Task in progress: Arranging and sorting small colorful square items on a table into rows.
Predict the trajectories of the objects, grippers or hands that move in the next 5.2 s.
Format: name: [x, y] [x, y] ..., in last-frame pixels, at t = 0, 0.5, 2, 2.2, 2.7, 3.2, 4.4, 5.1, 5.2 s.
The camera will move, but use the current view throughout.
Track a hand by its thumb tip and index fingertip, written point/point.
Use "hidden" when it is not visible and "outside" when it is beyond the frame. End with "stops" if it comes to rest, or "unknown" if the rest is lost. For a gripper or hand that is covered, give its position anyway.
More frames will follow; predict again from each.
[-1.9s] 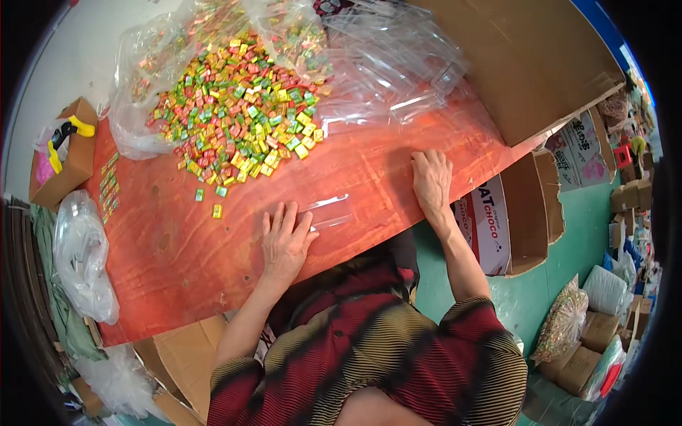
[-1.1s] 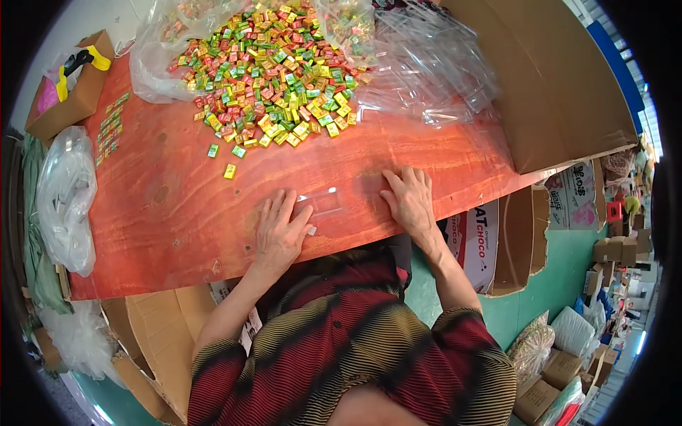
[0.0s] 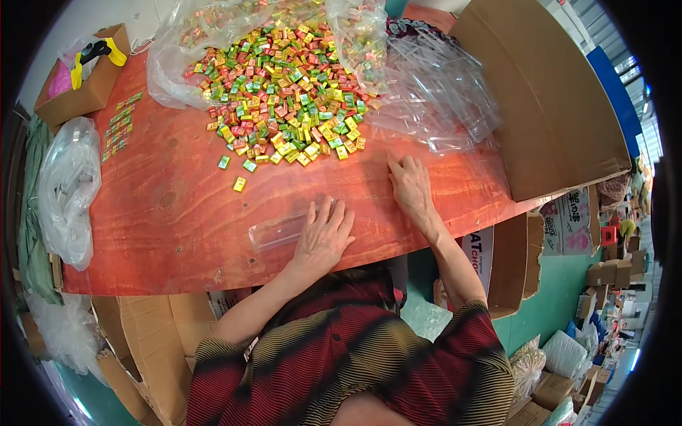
clear plastic tray: [282, 231] [282, 231] [266, 237] [267, 230] [284, 231] [276, 224] stops
clear plastic tray: [350, 210] [348, 226] [359, 216] [392, 187] hidden hidden hidden hidden hidden
left hand: [353, 240]/[352, 215] [341, 246]/[339, 223] [299, 252]/[295, 223] [298, 247]/[296, 219] [320, 247]/[309, 214] [284, 234]/[275, 208] [268, 191]/[257, 177] [268, 192]/[259, 180] [261, 197]/[251, 185]
right hand: [398, 178]/[395, 155] [405, 162]/[410, 148] [362, 241]/[364, 203] [374, 234]/[373, 196] [399, 195]/[401, 174] [371, 195]/[354, 177] [283, 150]/[272, 145] [292, 176]/[287, 168] [283, 181]/[278, 171]

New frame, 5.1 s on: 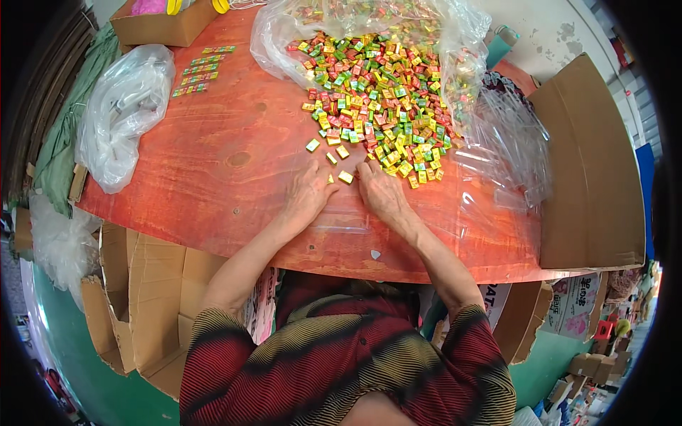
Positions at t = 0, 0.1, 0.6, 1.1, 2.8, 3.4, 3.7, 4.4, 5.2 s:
row of colorful square candies: hidden hidden [333, 179] [338, 178] [340, 179] [336, 179] [343, 180] [354, 183] [335, 179]
left hand: [335, 188]/[331, 173] [327, 190]/[322, 175] [337, 195]/[332, 171] [341, 194]/[341, 168] [325, 190]/[330, 167] [333, 198]/[335, 163] [348, 196]/[351, 174] [359, 195]/[361, 179] [339, 191]/[339, 174]
right hand: [363, 181]/[361, 172] [354, 183]/[353, 172] [353, 183]/[349, 169] [350, 183]/[347, 169] [356, 188]/[361, 174] [368, 185]/[369, 164] [381, 187]/[378, 171] [371, 152]/[378, 144] [364, 156]/[369, 153]

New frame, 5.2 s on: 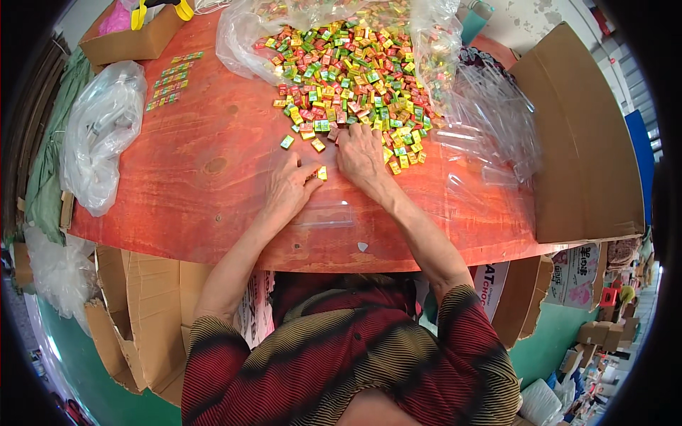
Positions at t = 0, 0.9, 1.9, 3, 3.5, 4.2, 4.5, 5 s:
clear plastic tray: [323, 214] [323, 214] [323, 214] [323, 214] [318, 215] [271, 205] [233, 192] [233, 192]
clear plastic tray: hidden hidden hidden hidden hidden [405, 210] [363, 231] [365, 234]
row of colorful square candies: [317, 174] [324, 169] [335, 163] [328, 180] [319, 216] [271, 207] [233, 192] [233, 192]
left hand: [321, 185]/[320, 167] [326, 181]/[327, 163] [330, 171]/[332, 154] [324, 189]/[327, 173] [313, 237]/[304, 209] [294, 239]/[283, 201] [326, 249]/[321, 214] [331, 194]/[332, 172]
right hand: [343, 146]/[348, 143] [373, 186]/[374, 168] [360, 172]/[361, 166] [347, 189]/[340, 174] [340, 239]/[339, 211] [393, 224]/[397, 202] [375, 246]/[371, 227] [369, 177]/[375, 156]

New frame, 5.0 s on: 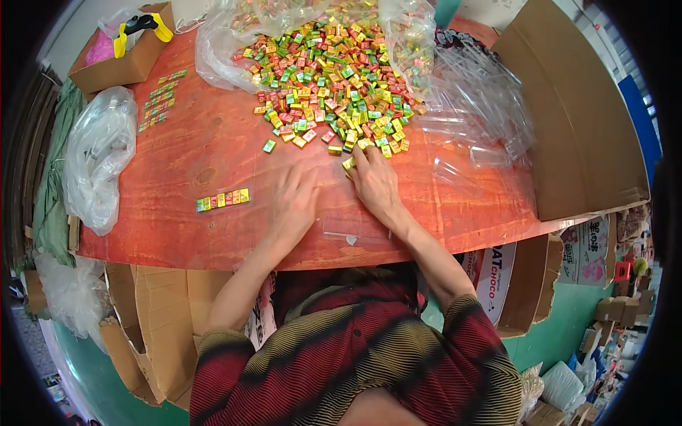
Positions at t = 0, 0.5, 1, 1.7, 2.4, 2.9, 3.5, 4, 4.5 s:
row of colorful square candies: hidden hidden hidden hidden [286, 172] [297, 171] [299, 173] [303, 173] [306, 173]
green square candy: [269, 146] [269, 146] [269, 146] [269, 146] [269, 146] [269, 146] [269, 146] [277, 158] [286, 171]
left hand: [317, 192]/[315, 170] [321, 181]/[318, 165] [313, 178]/[314, 160] [292, 175]/[293, 150] [289, 182]/[284, 170] [303, 184]/[296, 161] [299, 184]/[297, 163] [280, 188]/[269, 162] [298, 190]/[293, 160]
right hand: [355, 171]/[357, 150] [362, 172]/[352, 162] [330, 159]/[323, 151] [332, 185]/[326, 160] [303, 174]/[299, 169] [331, 181]/[329, 162] [305, 163]/[305, 155] [283, 171]/[281, 167] [337, 178]/[328, 165]

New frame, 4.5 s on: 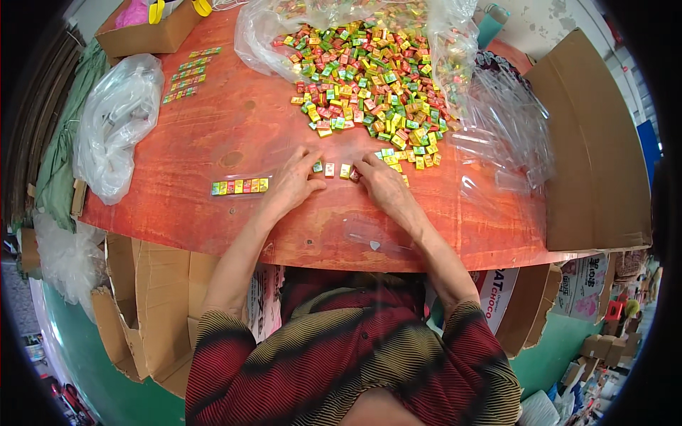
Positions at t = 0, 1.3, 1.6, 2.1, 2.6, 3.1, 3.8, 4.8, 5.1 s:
clear plastic tray: [377, 234] [377, 234] [377, 234] [377, 234] [377, 234] [377, 234] [377, 234] [373, 231] [341, 225]
row of colorful square candies: [334, 170] [384, 186] [389, 187] [388, 187] [388, 188] [387, 188] [387, 188] [377, 230] [345, 224]
left hand: [323, 187]/[323, 155] [370, 196]/[374, 178] [376, 198]/[378, 181] [376, 198]/[381, 181] [373, 200]/[380, 174] [371, 198]/[378, 178] [370, 198]/[378, 178] [365, 266]/[364, 227] [357, 260]/[359, 224]
right hand: [363, 180]/[356, 166] [395, 199]/[397, 184] [400, 194]/[404, 175] [417, 146]/[418, 140] [420, 196]/[423, 176] [394, 203]/[392, 181] [393, 198]/[392, 182] [372, 282]/[395, 238] [360, 265]/[369, 227]

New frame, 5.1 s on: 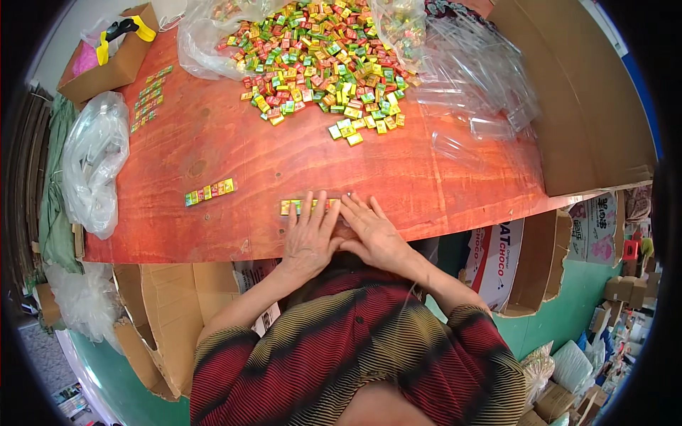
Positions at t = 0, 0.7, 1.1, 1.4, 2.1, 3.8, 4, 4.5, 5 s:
clear plastic tray: [210, 192] [210, 191] [188, 179] stops
clear plastic tray: [313, 208] [219, 219] [186, 207] stops
clear plastic tray: hidden hidden [452, 156] [367, 183] [339, 186] [317, 190] [322, 190] stops
clear plastic tray: hidden hidden hidden hidden [433, 174] [395, 177] [395, 177] hidden hidden
row of colorful square candies: [210, 192] [210, 191] [188, 179] stops
row of colorful square candies: [313, 207] [219, 219] [186, 207] stops
left hand: [342, 240]/[335, 203] [242, 223]/[226, 202] [210, 202]/[198, 189] [347, 215]/[345, 181] [342, 211]/[345, 194] [320, 208]/[322, 195] [329, 208]/[329, 194] [323, 175]/[320, 159] [313, 152]/[310, 133]
right hand: [345, 244]/[346, 204] [354, 194]/[350, 181] [448, 167]/[452, 154] [419, 176]/[422, 158] [433, 189]/[430, 179] [462, 172]/[463, 168] [467, 183]/[471, 171] [374, 170]/[373, 152] [317, 130]/[308, 125]

